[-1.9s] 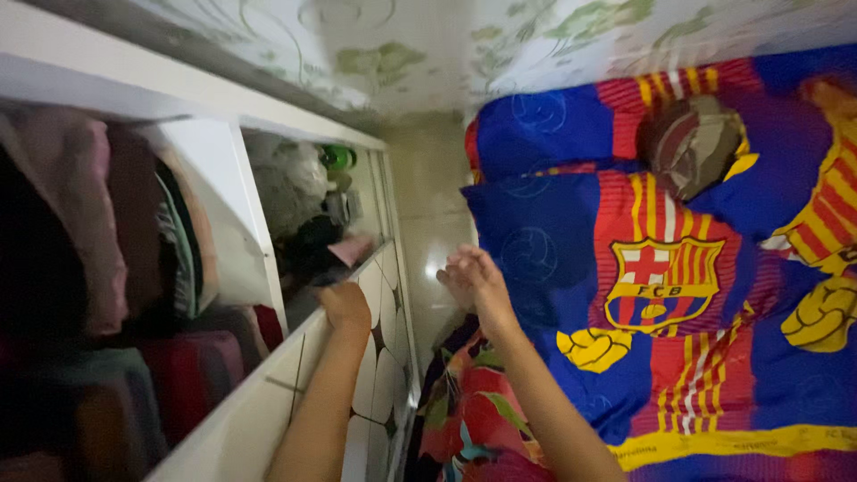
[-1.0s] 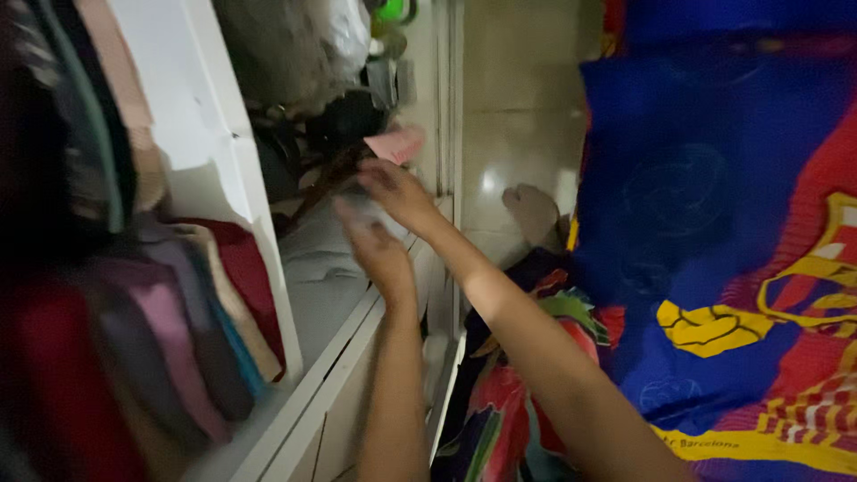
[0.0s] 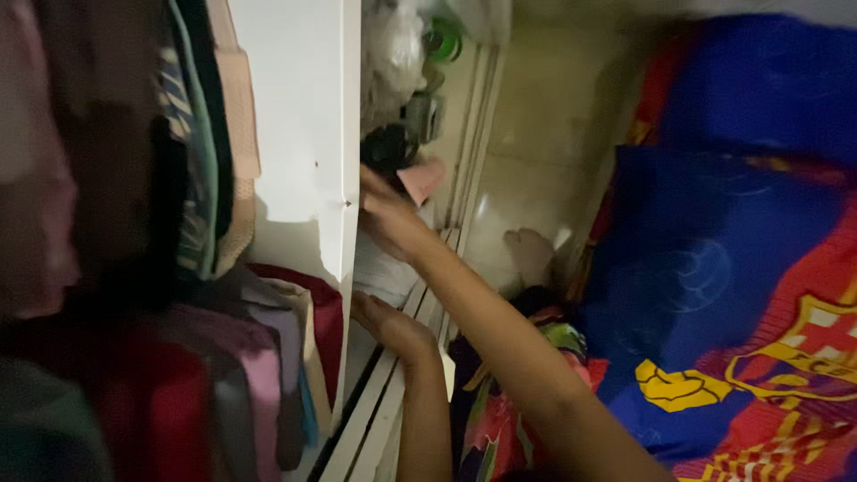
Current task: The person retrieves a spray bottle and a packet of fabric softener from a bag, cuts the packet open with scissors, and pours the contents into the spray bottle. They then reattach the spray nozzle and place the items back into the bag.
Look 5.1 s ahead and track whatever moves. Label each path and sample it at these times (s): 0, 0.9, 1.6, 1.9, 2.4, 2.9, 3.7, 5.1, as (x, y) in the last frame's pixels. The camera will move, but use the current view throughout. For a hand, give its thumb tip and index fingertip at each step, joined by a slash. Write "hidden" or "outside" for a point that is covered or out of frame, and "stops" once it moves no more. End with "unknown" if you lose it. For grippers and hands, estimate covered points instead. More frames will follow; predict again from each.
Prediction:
gray fabric bag: (384, 268) outside outside outside outside outside outside (337, 464)
blue Rapika fabric softener packet: hidden hidden outside outside outside outside outside (361, 397)
left hand: (361, 299)/(351, 290) outside outside outside outside outside outside outside
right hand: (349, 185)/(340, 177) outside outside outside outside outside outside (366, 422)/(361, 410)

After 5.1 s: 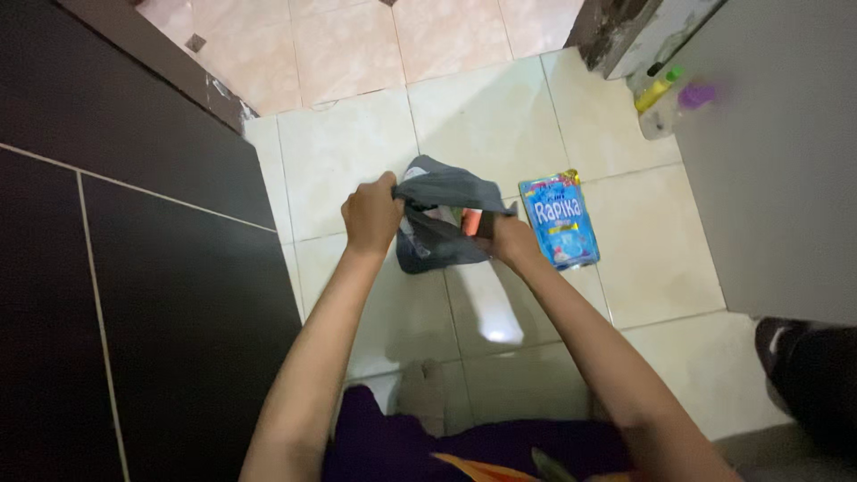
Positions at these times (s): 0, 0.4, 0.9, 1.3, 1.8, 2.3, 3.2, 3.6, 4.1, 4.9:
gray fabric bag: (445, 214) (448, 199) (417, 197) (427, 176) (420, 203) (415, 204) (404, 199) (413, 210) (418, 205) (424, 212)
left hand: (398, 202)/(392, 194) (408, 180)/(421, 159) (358, 171)/(360, 163) (384, 218)/(372, 170) (369, 244)/(375, 242) (397, 252)/(388, 236) (369, 228)/(375, 215) (380, 223)/(371, 200) (367, 185)/(366, 175) (383, 177)/(379, 173)
right hand: (477, 245)/(490, 230) (427, 241)/(447, 193) (394, 221)/(390, 206) (344, 222)/(325, 184) (429, 221)/(430, 220) (427, 239)/(423, 216) (418, 236)/(416, 228) (423, 260)/(403, 222) (409, 207)/(406, 196) (423, 251)/(423, 243)

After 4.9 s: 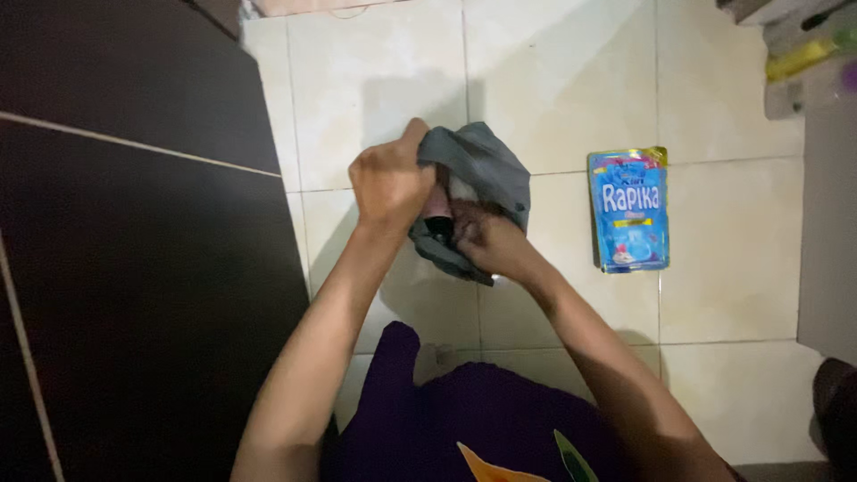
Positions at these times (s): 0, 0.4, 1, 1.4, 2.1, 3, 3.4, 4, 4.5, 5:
gray fabric bag: (469, 198) (468, 197) (466, 200) (466, 198) (481, 213) (492, 213) (486, 216) (468, 218) (473, 208) (473, 208)
white spray bottle: hidden hidden hidden hidden hidden (504, 213) (489, 208) (552, 234) (542, 244) (563, 346)
spray nozzle with dip tube: hidden hidden hidden hidden hidden hidden hidden (567, 113) (591, 198) (631, 243)
left hand: (425, 148)/(421, 142) (450, 216)/(422, 156) (433, 218)/(421, 166) (400, 165)/(404, 155) (422, 180)/(425, 164) (437, 185)/(439, 172) (438, 179)/(439, 160) (468, 197)/(467, 180) (553, 271)/(529, 216) (616, 355)/(604, 334)
right hand: (459, 243)/(459, 231) (445, 263)/(432, 230) (435, 218)/(451, 218) (451, 217)/(447, 201) (455, 234)/(451, 195) (532, 224)/(533, 209) (479, 239)/(488, 198) (524, 239)/(574, 189) (555, 215)/(578, 225) (597, 253)/(603, 247)

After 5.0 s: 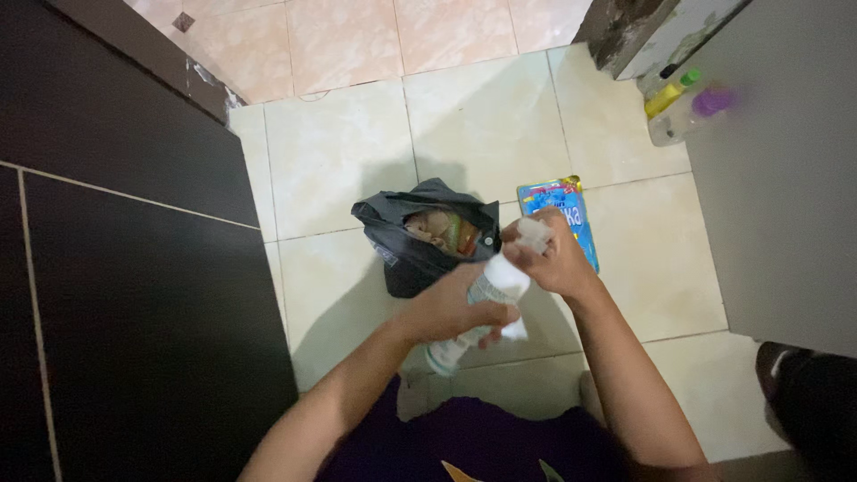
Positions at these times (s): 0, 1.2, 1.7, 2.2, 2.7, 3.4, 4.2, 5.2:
gray fabric bag: (426, 237) (426, 237) (426, 237) (426, 237) (426, 237) (429, 233) (418, 241) (393, 258)
white spray bottle: (475, 313) (498, 294) (496, 297) (515, 280) (510, 279) (505, 217) (523, 247) (521, 250)
spray nozzle with dip tube: (532, 237) (552, 215) (751, 149) (555, 306) (537, 322) (537, 328) (537, 335) (537, 335)
left hand: (516, 315)/(514, 306) (539, 293)/(529, 289) (527, 308)/(509, 260) (523, 297)/(523, 265) (501, 314)/(485, 261) (412, 258)/(402, 269) (362, 239)/(348, 227) (353, 231)/(357, 211)
right hand: (506, 248)/(514, 244) (547, 244)/(568, 147) (737, 169)/(831, 90) (560, 329)/(548, 296) (523, 336)/(527, 321) (494, 236)/(511, 212) (496, 262)/(520, 235) (384, 296)/(401, 307)

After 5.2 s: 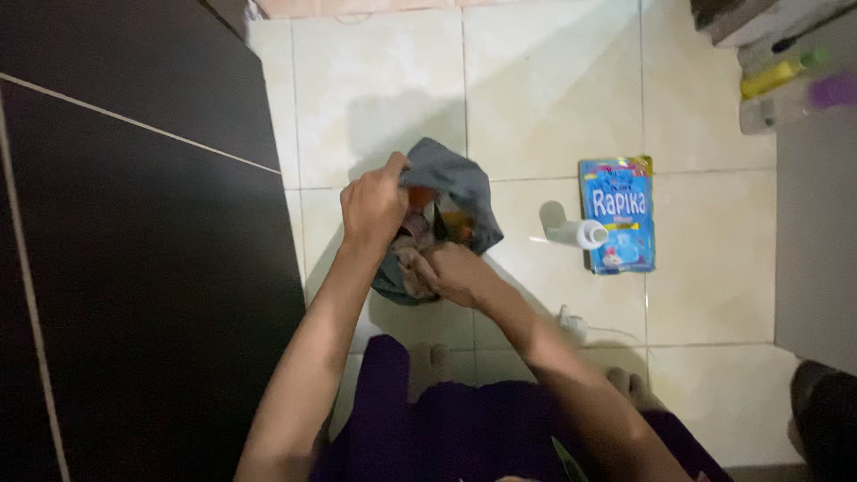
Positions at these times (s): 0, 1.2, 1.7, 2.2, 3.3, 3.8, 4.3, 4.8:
gray fabric bag: (431, 221) (445, 221) (438, 224) (452, 228) (427, 222) stops
blue Rapika fabric softener packet: (617, 214) (617, 214) (617, 214) (617, 214) (627, 197) (613, 173) (714, 170) (714, 170)
black-handled scissors: hidden hidden hidden (573, 205) (522, 231) (551, 209) (621, 171) (669, 205)
left hand: (395, 187)/(402, 164) (421, 194)/(415, 170) (414, 200)/(410, 181) (460, 194)/(444, 176) (520, 217)/(536, 210) (553, 210)/(562, 194) (638, 186)/(636, 170) (675, 214)/(652, 196)
right hand: (418, 263)/(433, 275) (438, 217)/(441, 204) (424, 199)/(436, 179) (584, 201)/(578, 195) (653, 184)/(661, 193) (645, 166)/(656, 164) (642, 223)/(673, 193) (663, 228)/(677, 208)

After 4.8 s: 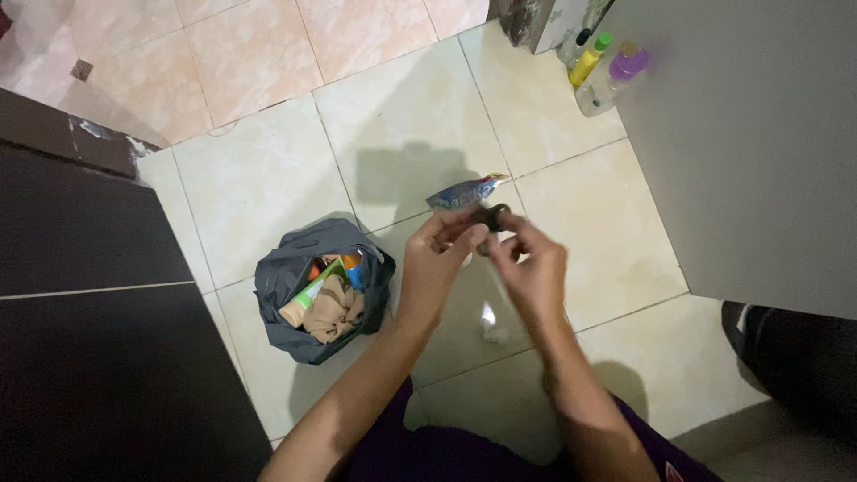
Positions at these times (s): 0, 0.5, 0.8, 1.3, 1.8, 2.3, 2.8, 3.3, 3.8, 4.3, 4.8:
blue Rapika fabric softener packet: (465, 193) (473, 189) (416, 153) (246, 330) (416, 468) (409, 406) (445, 389) (467, 400) (467, 398) (462, 407) (473, 401)
black-handled scissors: (487, 218) (583, 181) (615, 100) hidden (659, 298) (604, 315) (611, 321) (626, 318) (622, 313) stops
left hand: (480, 228)/(470, 215) (457, 188)/(454, 173) (395, 136)/(395, 139) (67, 72)/(215, 110) (391, 303)/(427, 286) (403, 278)/(423, 265) (429, 270)/(440, 273) (450, 277)/(465, 281) (449, 279)/(461, 283) (448, 284)/(462, 283) (457, 281)/(467, 281)
right hand: (496, 238)/(503, 216) (559, 200)/(573, 188) (566, 149)/(585, 124) unknown

